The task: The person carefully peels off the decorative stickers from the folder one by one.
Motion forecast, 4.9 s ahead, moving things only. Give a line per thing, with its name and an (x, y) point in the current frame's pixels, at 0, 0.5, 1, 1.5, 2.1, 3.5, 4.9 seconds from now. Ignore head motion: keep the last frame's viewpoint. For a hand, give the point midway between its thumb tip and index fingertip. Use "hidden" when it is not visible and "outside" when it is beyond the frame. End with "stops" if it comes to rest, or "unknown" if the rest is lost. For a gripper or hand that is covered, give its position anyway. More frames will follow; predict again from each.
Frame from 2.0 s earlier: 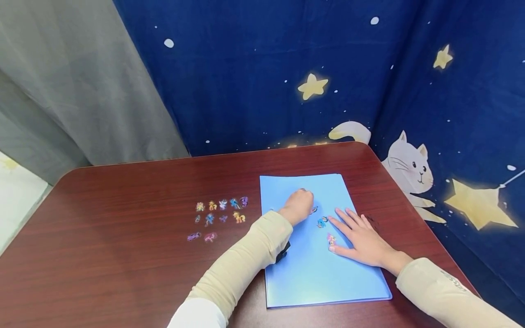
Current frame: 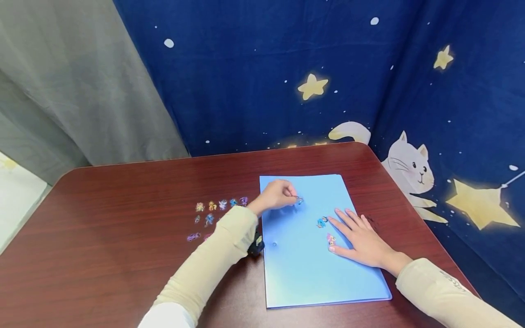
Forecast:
blue flying pony sticker: (299, 200) (260, 213) (228, 228) (228, 234) stops
left hand: (292, 200) (252, 210) (221, 225) (220, 232) (219, 233) (228, 234) (330, 240)

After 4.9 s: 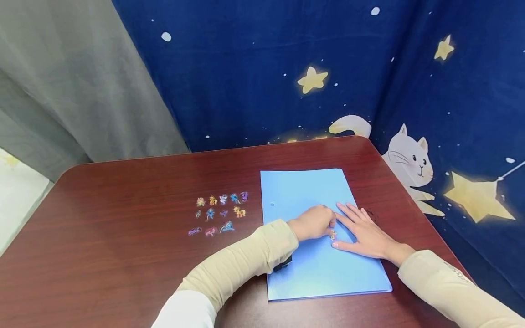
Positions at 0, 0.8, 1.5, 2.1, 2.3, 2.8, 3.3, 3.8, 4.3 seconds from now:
pink pony sticker: (333, 235) (333, 235) (333, 236) (333, 236) (332, 236) (333, 235) (317, 221) (284, 211) (256, 215)
left hand: (329, 232) (328, 233) (328, 235) (330, 234) (329, 234) (328, 236) (309, 223) (280, 210) (251, 213)

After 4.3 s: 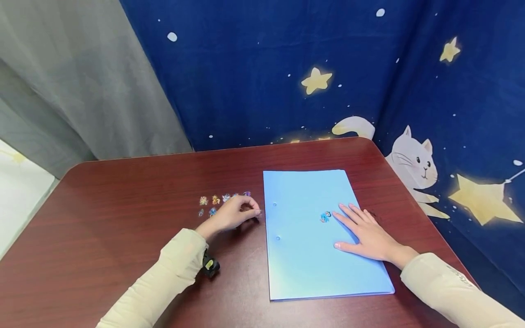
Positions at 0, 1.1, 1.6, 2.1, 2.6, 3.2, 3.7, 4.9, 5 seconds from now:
pink pony sticker: (259, 215) (244, 226) (244, 226) hidden hidden (243, 226) stops
blue pony sticker with rainbow mane: (326, 217) (326, 217) (326, 217) (326, 217) (326, 217) (326, 217) (325, 217) (295, 211) (285, 213)
left hand: (254, 213) (239, 222) (240, 224) (250, 217) (310, 206) (322, 215) (322, 218) (285, 213) (278, 214)

